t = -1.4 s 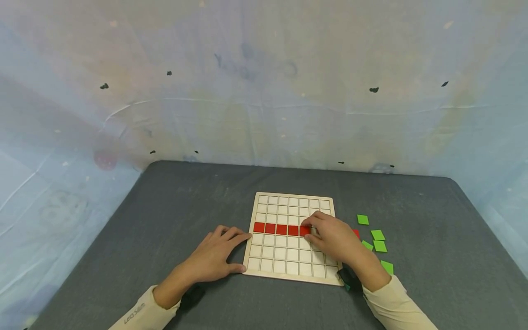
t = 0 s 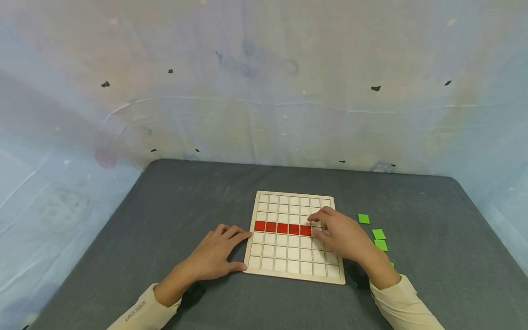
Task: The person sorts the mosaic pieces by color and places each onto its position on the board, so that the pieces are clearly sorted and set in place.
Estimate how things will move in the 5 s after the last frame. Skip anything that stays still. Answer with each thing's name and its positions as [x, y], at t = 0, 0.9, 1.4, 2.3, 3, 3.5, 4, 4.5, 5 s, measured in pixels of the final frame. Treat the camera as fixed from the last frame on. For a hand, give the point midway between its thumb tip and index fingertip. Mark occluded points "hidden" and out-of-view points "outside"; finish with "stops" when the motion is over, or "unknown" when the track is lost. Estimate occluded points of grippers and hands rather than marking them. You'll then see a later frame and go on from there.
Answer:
right hand: [308, 229] [352, 236] [350, 238] [351, 238] [351, 239] [351, 236] stops

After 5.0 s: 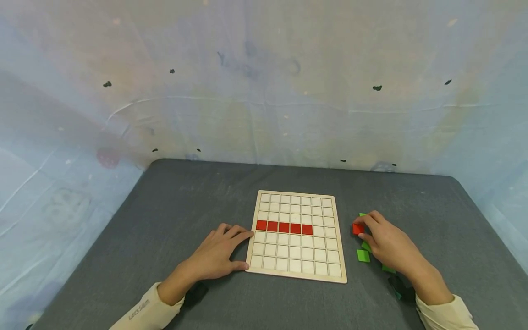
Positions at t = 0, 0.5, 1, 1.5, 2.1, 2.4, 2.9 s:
red square tile: [358, 228] [355, 229] [345, 230] [339, 227] [332, 229] [330, 230] [323, 230]
right hand: [354, 233] [350, 235] [342, 233] [334, 230] [327, 232] [325, 232] [318, 234]

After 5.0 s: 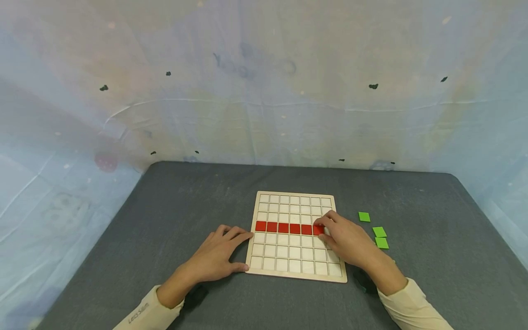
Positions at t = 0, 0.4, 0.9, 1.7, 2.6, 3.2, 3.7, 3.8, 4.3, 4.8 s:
green square tile: hidden hidden hidden [363, 257] [363, 257] [364, 256] [364, 255] [364, 255] [364, 252] [353, 249]
right hand: [313, 233] [313, 233] [314, 234] [349, 246] [359, 260] [360, 260] [361, 258] [361, 258] [361, 256] [350, 253]

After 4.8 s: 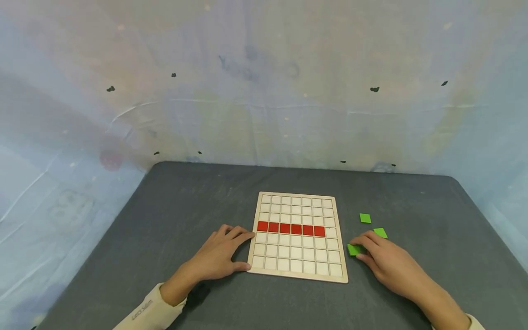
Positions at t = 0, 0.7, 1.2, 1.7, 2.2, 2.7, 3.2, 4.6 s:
green square tile: [354, 249] [340, 247] [339, 246] [332, 247] [322, 248] [312, 249] [305, 250] [275, 240]
right hand: [351, 253] [336, 250] [335, 250] [328, 251] [317, 252] [307, 253] [301, 254] [271, 245]

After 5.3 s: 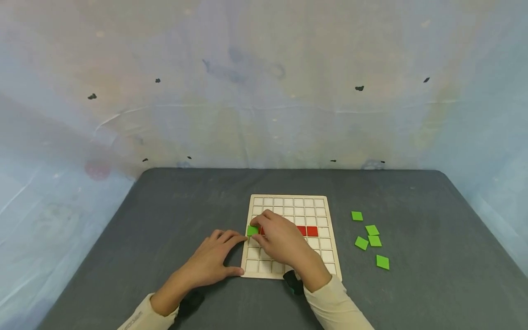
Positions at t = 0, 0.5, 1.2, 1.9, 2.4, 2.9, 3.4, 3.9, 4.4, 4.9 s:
right hand: [249, 234] [251, 239] [248, 242] [250, 242] [250, 243] [261, 240] [305, 246] [366, 243] [381, 254] [378, 265]

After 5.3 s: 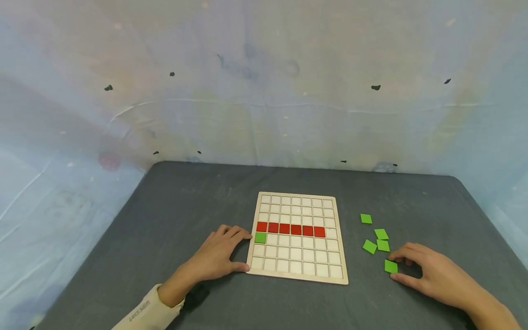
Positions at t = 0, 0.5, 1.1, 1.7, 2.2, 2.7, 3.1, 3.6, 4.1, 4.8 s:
green square tile: [391, 267] [391, 267] [391, 266] [393, 262] [396, 259] [386, 257] [380, 258] [375, 257] [368, 258] [359, 256]
right hand: [386, 272] [386, 271] [386, 271] [388, 267] [392, 264] [382, 261] [375, 263] [370, 263] [363, 264] [353, 261]

